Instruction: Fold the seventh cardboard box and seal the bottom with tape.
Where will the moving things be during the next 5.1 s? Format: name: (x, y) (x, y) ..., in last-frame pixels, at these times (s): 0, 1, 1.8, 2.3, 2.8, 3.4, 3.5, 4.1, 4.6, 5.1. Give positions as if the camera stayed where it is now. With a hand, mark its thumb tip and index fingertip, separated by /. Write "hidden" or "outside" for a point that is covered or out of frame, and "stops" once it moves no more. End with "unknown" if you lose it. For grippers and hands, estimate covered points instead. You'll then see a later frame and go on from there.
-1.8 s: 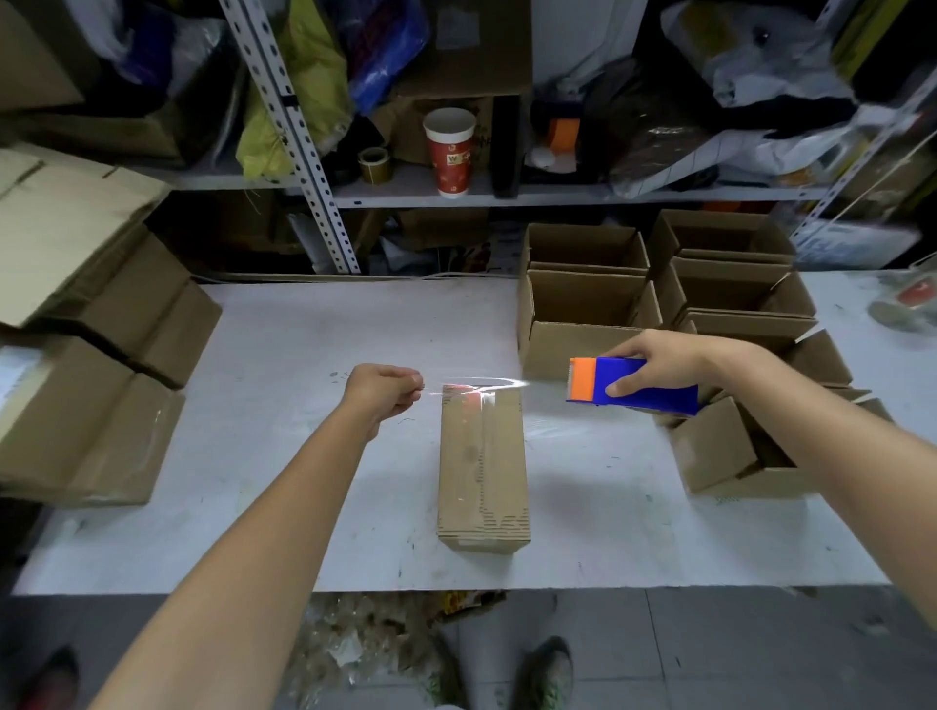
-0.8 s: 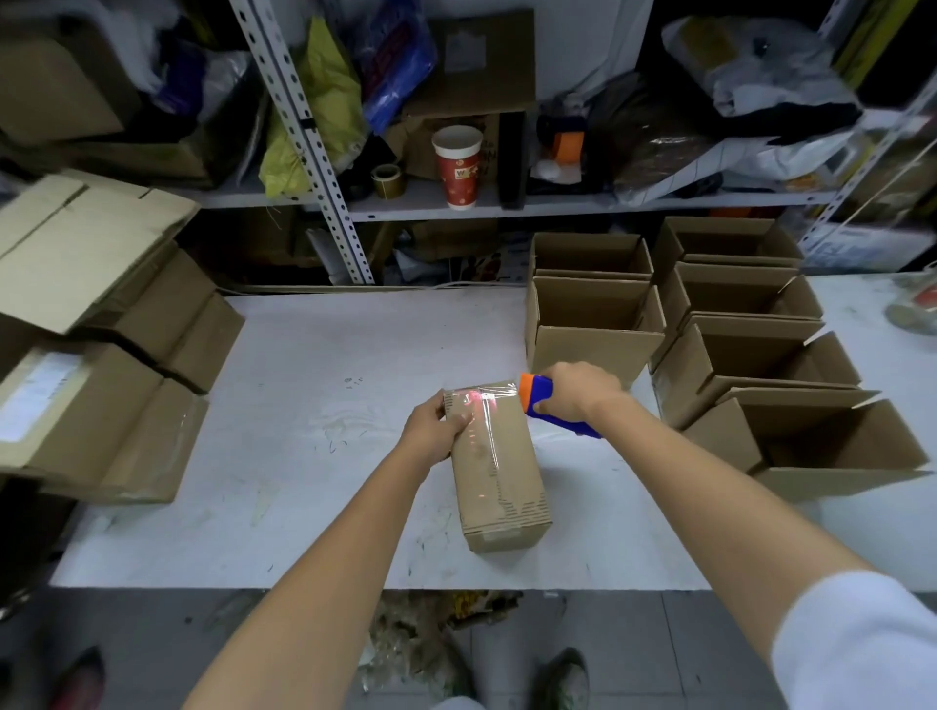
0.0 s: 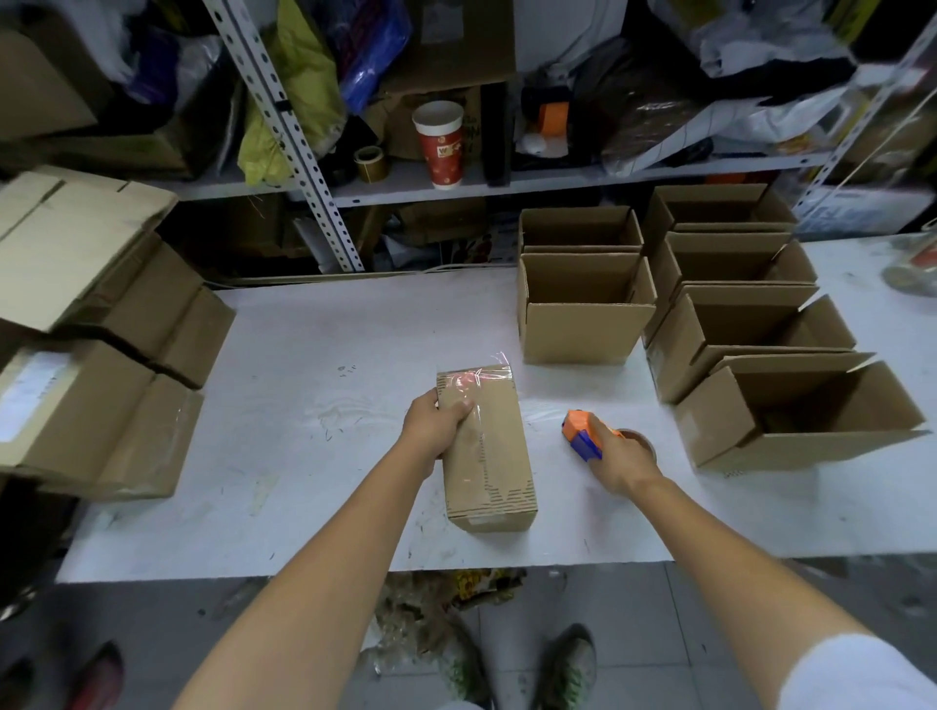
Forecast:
small brown cardboard box: (486, 448) (470, 411) (449, 387) (477, 387) (483, 387) (457, 440) (450, 420) (446, 401) (479, 417) (477, 445)
blue and orange tape dispenser: (597, 442) (606, 602) stops
left hand: (465, 396)/(464, 392) (442, 363)/(446, 360) (422, 351)/(417, 339) (453, 353)/(457, 339) (485, 366)/(470, 341) (453, 386)/(416, 343) (421, 380)/(381, 349) (372, 380)/(379, 368) (452, 407)/(439, 375) (453, 433)/(448, 400)
right hand: (599, 460)/(594, 415) (471, 373)/(487, 333) (489, 345)/(483, 343) (506, 352)/(494, 365) (512, 362)/(498, 376) (453, 415)/(455, 366) (470, 384)/(479, 346) (461, 382)/(492, 326) (482, 391)/(482, 376) (520, 418)/(521, 417)

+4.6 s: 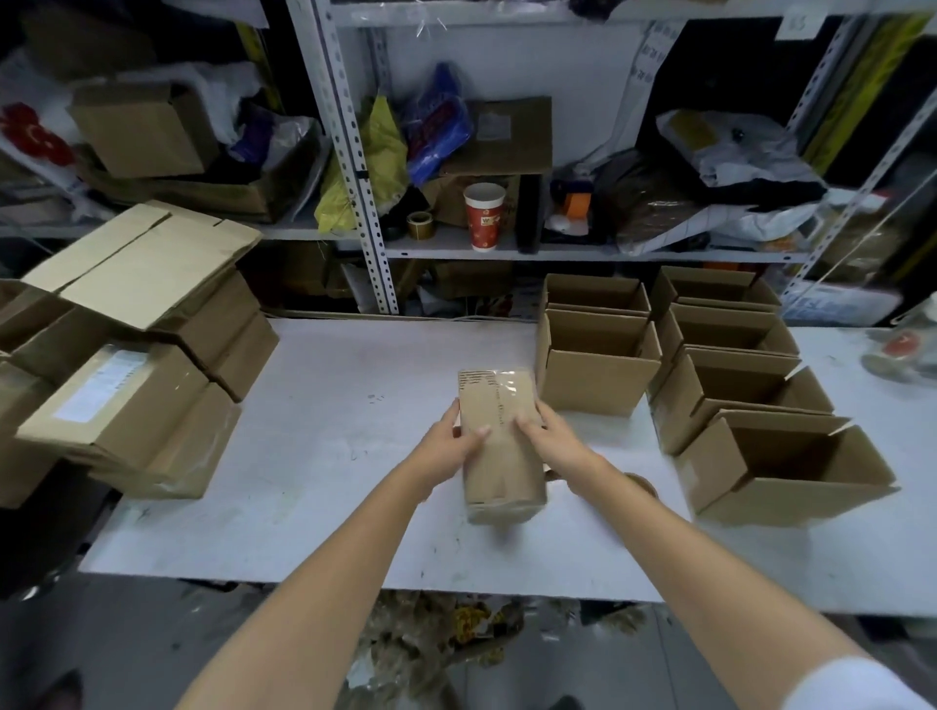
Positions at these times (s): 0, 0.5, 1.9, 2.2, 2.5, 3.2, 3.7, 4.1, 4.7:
small brown cardboard box: (501, 445) (495, 473) (500, 479) (500, 479) (500, 479) (499, 472) (499, 475) (493, 473) (491, 444)
blue and orange tape dispenser: (632, 489) (632, 489) (526, 378) (606, 381) (607, 381) (573, 405) (584, 456) (600, 478) (611, 498)
left hand: (488, 423)/(476, 397) (482, 451)/(478, 424) (483, 377)/(490, 379) (420, 381)/(425, 384) (442, 394)/(443, 395) (488, 405)/(488, 416) (488, 410)/(485, 417) (478, 415)/(484, 419) (479, 385)/(480, 377)
right hand: (513, 413)/(512, 403) (541, 444)/(540, 447) (515, 400)/(516, 363) (591, 401)/(593, 372) (589, 399)/(597, 380) (551, 421)/(574, 403) (595, 473)/(598, 449) (578, 444)/(594, 430) (502, 385)/(519, 362)

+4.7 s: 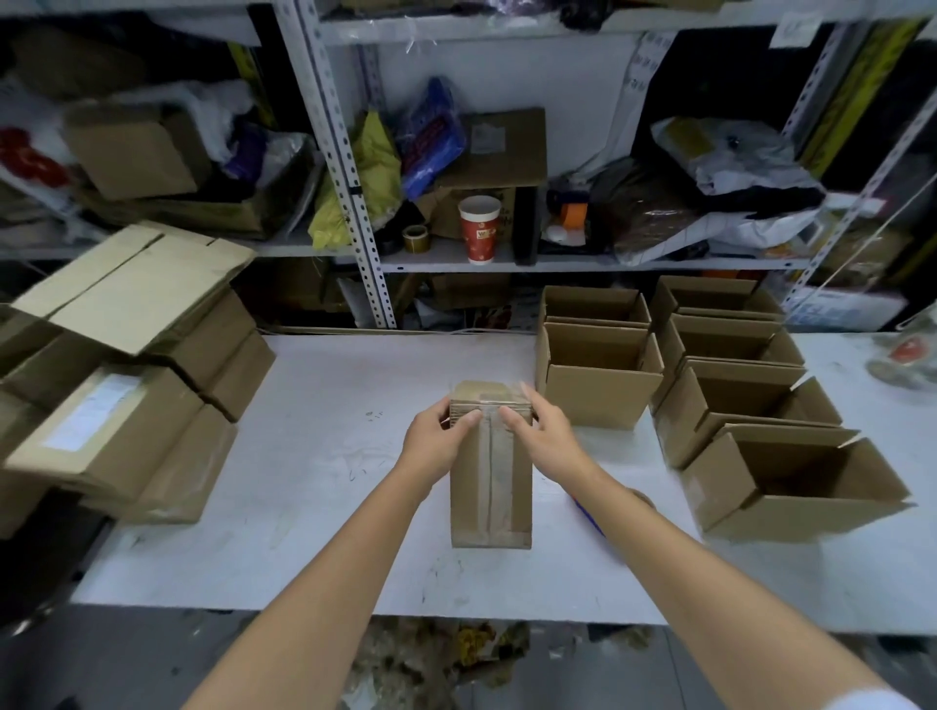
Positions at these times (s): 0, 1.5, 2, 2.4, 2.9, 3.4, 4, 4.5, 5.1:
small brown cardboard box: (490, 466) (493, 438) (496, 433) (502, 438) (513, 427) (490, 446) (487, 421) (460, 415) (461, 399)
left hand: (477, 407)/(478, 397) (476, 411)/(474, 396) (459, 401)/(461, 391) (463, 400)/(464, 390) (499, 413)/(485, 391) (482, 416)/(474, 403) (438, 428)/(413, 424) (407, 437)/(386, 391) (424, 425)/(414, 413)
right hand: (500, 406)/(518, 380) (524, 418)/(512, 406) (547, 418)/(530, 401) (554, 412)/(538, 403) (544, 416)/(538, 396) (495, 448)/(512, 390) (528, 398)/(533, 373) (527, 378)/(526, 401) (500, 423)/(516, 379)

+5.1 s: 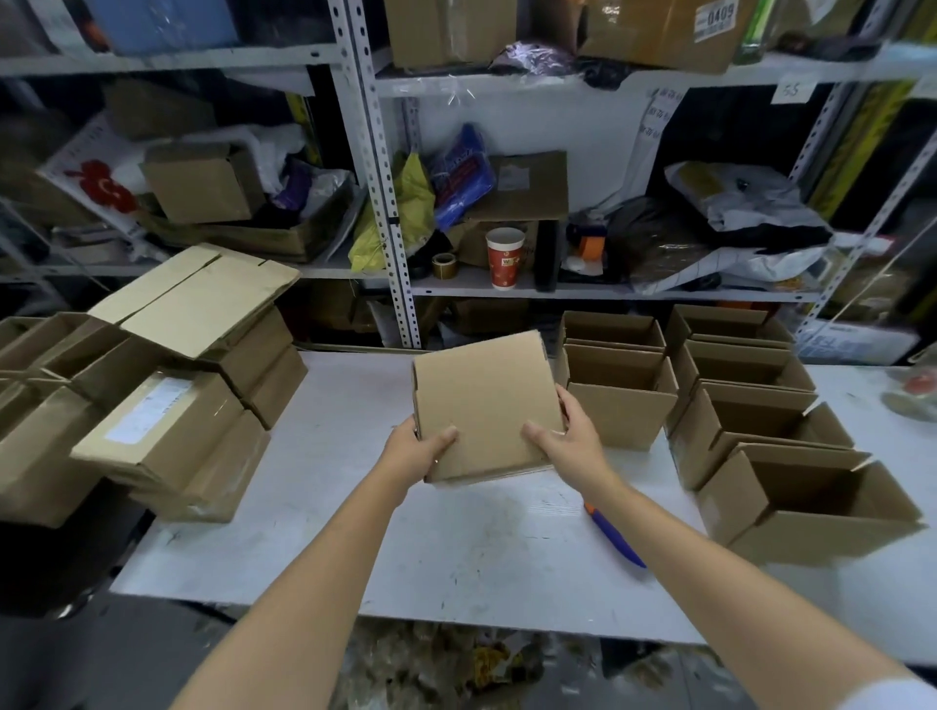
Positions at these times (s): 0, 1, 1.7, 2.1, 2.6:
small brown cardboard box: (488, 407) (557, 408) (625, 414) (625, 417) (632, 420)
left hand: (455, 427)/(445, 417) (513, 398)/(502, 378) (589, 400)/(573, 376) (592, 402)/(573, 378) (598, 411)/(575, 387)
right hand: (525, 427)/(540, 388) (602, 404)/(624, 384) (658, 412)/(677, 398) (662, 414)/(682, 401) (668, 420)/(684, 401)

